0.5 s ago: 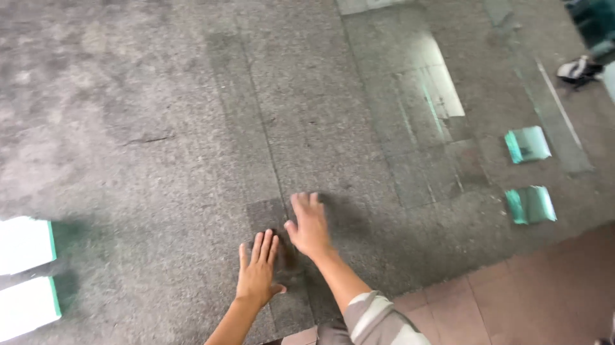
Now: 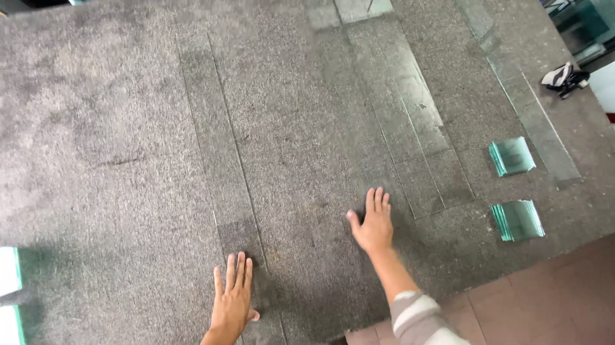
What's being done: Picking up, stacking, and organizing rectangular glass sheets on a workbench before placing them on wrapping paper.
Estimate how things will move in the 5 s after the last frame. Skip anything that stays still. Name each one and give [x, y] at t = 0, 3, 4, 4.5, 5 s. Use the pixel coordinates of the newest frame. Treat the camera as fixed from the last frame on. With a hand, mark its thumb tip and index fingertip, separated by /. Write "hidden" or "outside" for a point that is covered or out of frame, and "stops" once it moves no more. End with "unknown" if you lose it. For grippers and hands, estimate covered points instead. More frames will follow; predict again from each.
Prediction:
long clear glass strip: [229, 196] [225, 194] [235, 199] [236, 218] [235, 216]
left hand: [258, 317]/[250, 260] [227, 219]/[233, 210] [239, 324]/[236, 305] [238, 339]/[234, 310] outside

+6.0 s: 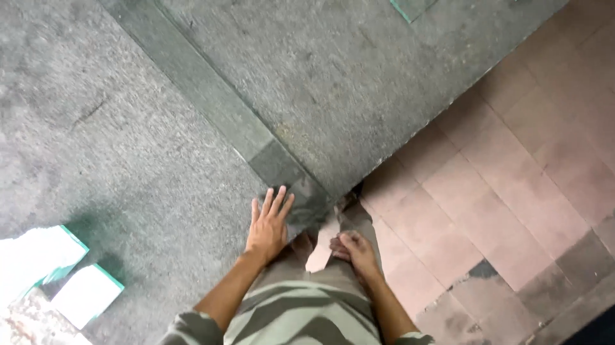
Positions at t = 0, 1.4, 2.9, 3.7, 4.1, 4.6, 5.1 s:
long clear glass strip: [216, 105] [207, 102] [221, 107] [205, 92] [211, 103] [231, 118] [233, 122]
left hand: [281, 227]/[292, 197] [263, 222]/[267, 192] [269, 202]/[276, 174] [266, 200]/[274, 176] [264, 203]/[267, 178] [275, 183]/[260, 145] [273, 186]/[265, 147]
right hand: [341, 235]/[339, 236] [304, 230]/[316, 193] [351, 232]/[350, 232] [288, 217]/[303, 175] [299, 221]/[307, 184] [336, 222]/[337, 224] [342, 227]/[339, 227]

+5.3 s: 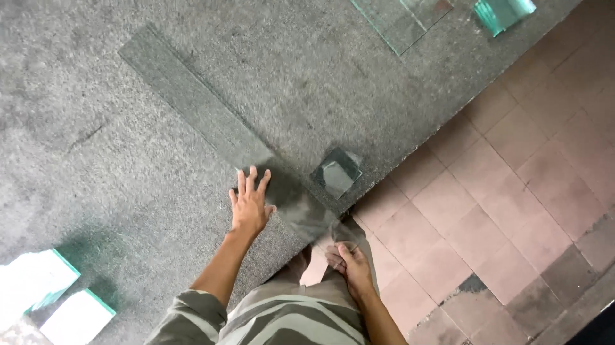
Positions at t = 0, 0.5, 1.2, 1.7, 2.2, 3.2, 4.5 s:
long clear glass strip: [234, 142] [234, 141] [240, 148] [227, 139] [234, 143] [232, 155] [259, 178]
left hand: [271, 212]/[266, 173] [259, 208]/[266, 173] [156, 36]/[118, 35] [153, 41]/[137, 33] [165, 52]/[158, 65] [169, 59]/[161, 58] [202, 98]/[193, 97]
right hand: [339, 252]/[336, 250] [359, 231]/[356, 231] [353, 240]/[355, 240] [313, 232]/[317, 236] [330, 236]/[325, 237] [359, 223]/[353, 229] [353, 176]/[350, 177]

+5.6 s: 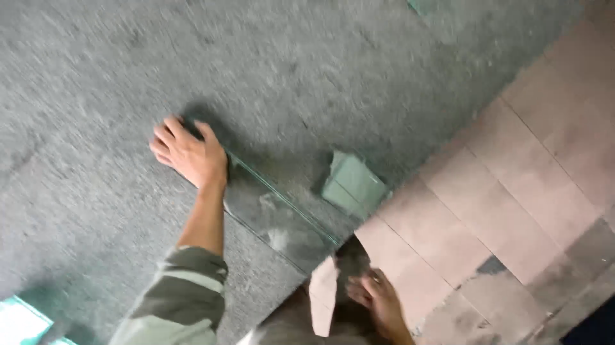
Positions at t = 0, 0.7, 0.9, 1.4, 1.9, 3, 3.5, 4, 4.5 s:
long clear glass strip: [259, 206] [257, 198] [270, 211] [277, 214] [274, 209] [303, 229] [302, 225] [300, 220] [308, 231]
left hand: [193, 114]/[180, 116] [195, 116]/[179, 116] [213, 131]/[200, 133] [229, 144]/[217, 146] [228, 144]/[216, 143] [275, 180]/[260, 180] [277, 178]/[263, 177] [271, 188]/[266, 184] [287, 196]/[284, 204]
right hand: [366, 265]/[363, 265] [387, 200]/[408, 186] [343, 259]/[339, 252] [349, 269]/[340, 275] [379, 183]/[382, 183] [348, 272]/[341, 271] [386, 259]/[376, 259] [392, 212]/[392, 221] [343, 265]/[335, 266]

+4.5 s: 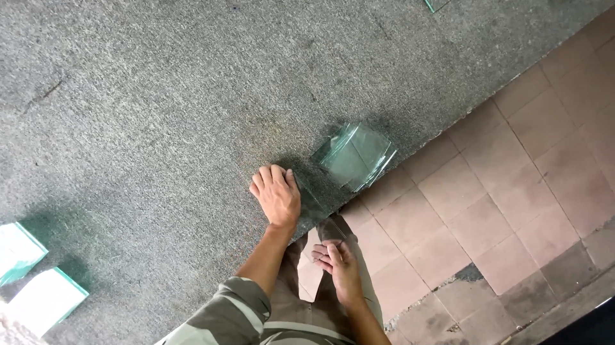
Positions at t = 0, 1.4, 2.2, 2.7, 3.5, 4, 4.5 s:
pile of small glass squares: [356, 157] [356, 157] [347, 153] [314, 110] [321, 119] stops
bunch of small glass squares: hidden [420, 154] [431, 127] [374, 69] stops
small stack of glass squares: hidden [295, 188] [300, 206] stops
left hand: [287, 171]/[284, 178] [279, 168]/[274, 157] [385, 179]/[369, 146] [341, 131]/[321, 99] [316, 231]/[308, 205] [410, 243]/[415, 235] [434, 231]/[435, 213]
right hand: [330, 244]/[323, 245] [427, 168]/[422, 168] [445, 132]/[446, 141] [397, 62]/[397, 61] [405, 145]/[423, 125] [488, 266]/[484, 259] [493, 197]/[503, 178]

